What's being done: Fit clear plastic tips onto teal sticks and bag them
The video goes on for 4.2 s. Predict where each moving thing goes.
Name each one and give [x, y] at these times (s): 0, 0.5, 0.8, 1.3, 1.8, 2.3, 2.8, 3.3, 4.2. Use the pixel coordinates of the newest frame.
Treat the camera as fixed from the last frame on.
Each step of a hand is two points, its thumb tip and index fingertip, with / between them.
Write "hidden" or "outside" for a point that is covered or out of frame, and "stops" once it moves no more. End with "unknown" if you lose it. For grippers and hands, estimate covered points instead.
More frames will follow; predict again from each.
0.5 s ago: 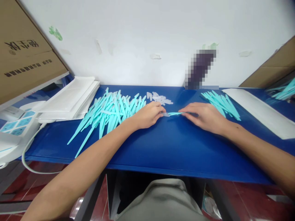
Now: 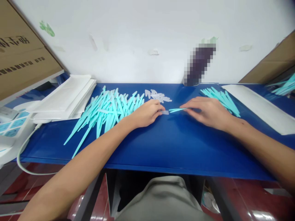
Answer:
pair of teal sticks: [179, 110] [173, 115] [175, 110] [172, 114] [174, 113] [172, 113] [159, 108] hidden hidden
left hand: [162, 112]/[165, 113] [166, 115]/[170, 118] [163, 114]/[165, 115] [163, 115]/[168, 116] [162, 116]/[164, 116] [161, 112]/[162, 113] [154, 100]/[146, 109] [124, 99]/[127, 96] [158, 111]/[160, 103]
right hand: [185, 110]/[179, 110] [179, 115]/[171, 116] [185, 111]/[176, 110] [180, 115]/[172, 114] [181, 114]/[177, 113] [177, 114]/[173, 114] [188, 101]/[184, 104] [207, 98]/[211, 99] [203, 97]/[203, 103]

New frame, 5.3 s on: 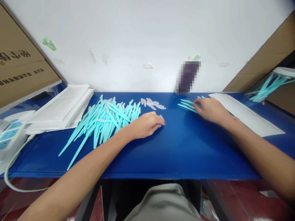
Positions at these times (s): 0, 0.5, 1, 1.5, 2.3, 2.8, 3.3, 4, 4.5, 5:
pair of teal sticks: [190, 107] [188, 107] [188, 107] [188, 108] [181, 112] [180, 110] [180, 111] [177, 116] [176, 116] [173, 118]
left hand: [160, 125]/[165, 127] [162, 125]/[164, 120] [161, 124]/[165, 123] [162, 124]/[167, 124] [160, 124]/[161, 127] [159, 120]/[161, 119] [160, 120]/[162, 121] [159, 120]/[159, 120] stops
right hand: [194, 105]/[192, 106] [192, 109]/[190, 110] [191, 107]/[187, 107] [191, 110]/[187, 109] [182, 113]/[179, 114] [182, 111]/[178, 107] [182, 111]/[177, 110] [179, 117]/[173, 115] [179, 118]/[173, 117] [178, 117]/[171, 118]

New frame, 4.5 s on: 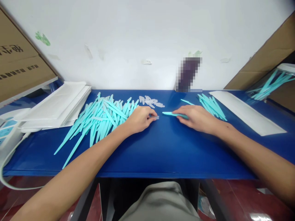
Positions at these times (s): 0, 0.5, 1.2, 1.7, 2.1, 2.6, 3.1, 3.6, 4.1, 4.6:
pair of teal sticks: [175, 114] [172, 117] [170, 118] [168, 119] [166, 120] [164, 121] [168, 116] [164, 125] [118, 111] hidden
pair of clear plastic tips: [157, 117] [157, 118] [158, 119] [158, 120] [157, 120] [155, 119] [161, 114] [152, 111] hidden hidden
left hand: [155, 118]/[157, 119] [156, 120]/[157, 120] [157, 120]/[158, 121] [157, 121]/[157, 121] [157, 121]/[158, 121] [161, 121]/[159, 119] [163, 115]/[158, 121] [152, 101]/[142, 110] [114, 97]/[108, 101] [116, 94]/[112, 91]
right hand: [178, 117]/[172, 115] [177, 116]/[170, 116] [175, 119]/[168, 117] [174, 121]/[166, 118] [175, 122]/[165, 120] [170, 123]/[161, 120] [172, 119]/[162, 116] [168, 127]/[157, 119] [195, 103]/[198, 101] [189, 107]/[186, 104]

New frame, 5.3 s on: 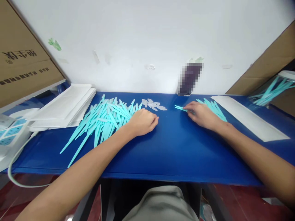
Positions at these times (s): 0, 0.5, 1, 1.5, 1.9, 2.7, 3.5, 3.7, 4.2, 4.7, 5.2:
pair of teal sticks: [184, 109] [183, 111] [180, 116] [180, 116] [180, 114] [176, 119] [172, 122] [172, 123] [171, 122] [170, 123] [169, 124]
left hand: [157, 118]/[152, 124] [166, 121]/[167, 113] [160, 125]/[161, 128] [157, 122]/[161, 123] [158, 121]/[161, 122] [157, 122]/[161, 122] [160, 125]/[161, 121] [162, 126]/[162, 123] [162, 125]/[163, 125] [160, 124]/[161, 123] [160, 125]/[162, 126]
right hand: [188, 111]/[181, 110] [186, 113]/[178, 111] [182, 118]/[173, 116] [180, 117]/[174, 116] [180, 115]/[174, 111] [178, 120]/[170, 119] [177, 123]/[169, 122] [177, 123]/[169, 122] stops

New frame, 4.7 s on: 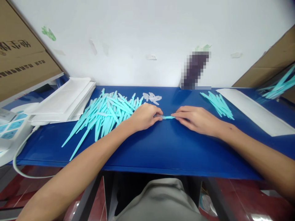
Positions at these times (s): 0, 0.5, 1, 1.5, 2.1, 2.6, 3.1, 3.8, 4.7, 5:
pair of teal sticks: [171, 117] [171, 118] [172, 119] [172, 117] [166, 111] hidden hidden hidden hidden hidden
pair of clear plastic tips: [162, 117] [162, 118] [163, 118] [161, 115] [151, 96] hidden hidden hidden hidden hidden
pair of teal sticks: hidden hidden hidden hidden hidden [209, 99] [200, 98] [188, 104] [187, 106] [186, 107]
left hand: [162, 118]/[163, 117] [162, 119]/[163, 120] [161, 120]/[164, 120] [165, 118]/[167, 117] [155, 90]/[154, 89] [121, 88]/[122, 88] [128, 89]/[127, 87] [159, 114]/[160, 107] [165, 121]/[163, 119] [156, 107]/[149, 114]
right hand: [178, 118]/[171, 118] [177, 119]/[169, 118] [178, 120]/[168, 118] [175, 119]/[168, 117] [182, 105]/[177, 105] [210, 101]/[214, 104] [202, 101]/[204, 101] [187, 102]/[188, 103] [187, 106]/[191, 108] [187, 107]/[186, 105]

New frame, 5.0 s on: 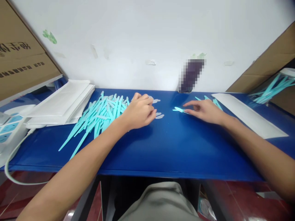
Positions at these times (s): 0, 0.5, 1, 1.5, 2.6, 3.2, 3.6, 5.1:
pair of teal sticks: [183, 110] [182, 112] [180, 112] [179, 114] [176, 114] [173, 119] [173, 119] [170, 121]
pair of clear plastic tips: [159, 115] [160, 116] [162, 117] [163, 117] [162, 121] stops
left hand: [156, 110]/[149, 117] [158, 118]/[158, 115] [159, 118]/[158, 120] [159, 118]/[158, 119] [159, 120]/[162, 120] [157, 119]/[163, 119] [158, 120]/[163, 121] [158, 121]/[163, 122]
right hand: [185, 111]/[184, 109] [184, 113]/[183, 114] [182, 114]/[177, 114] [182, 114]/[178, 113] [178, 115]/[173, 116] [178, 119]/[171, 119] [177, 120]/[170, 120] [177, 123]/[169, 123]

